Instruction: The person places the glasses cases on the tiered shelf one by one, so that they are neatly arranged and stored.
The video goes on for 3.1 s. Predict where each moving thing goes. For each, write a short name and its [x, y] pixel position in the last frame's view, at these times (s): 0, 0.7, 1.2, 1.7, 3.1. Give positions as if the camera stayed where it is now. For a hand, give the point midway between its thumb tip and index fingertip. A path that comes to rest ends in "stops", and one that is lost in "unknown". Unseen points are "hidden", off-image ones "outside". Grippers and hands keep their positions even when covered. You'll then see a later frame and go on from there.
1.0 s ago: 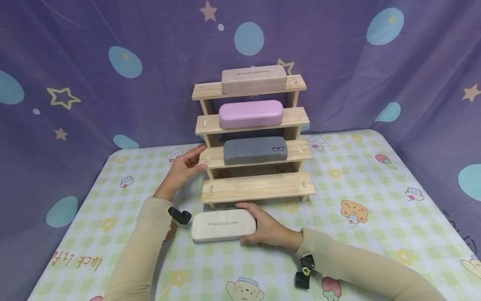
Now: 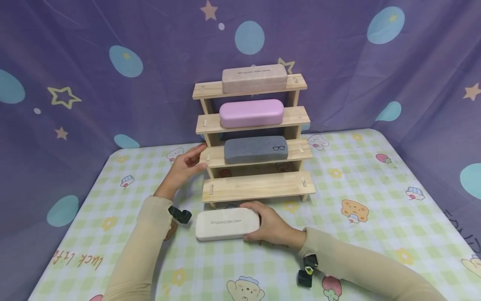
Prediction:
white glasses case: [228, 224] [237, 222] [247, 214] [255, 200] [260, 183]
right hand: [235, 222] [246, 219] [256, 211] [266, 198] [270, 181]

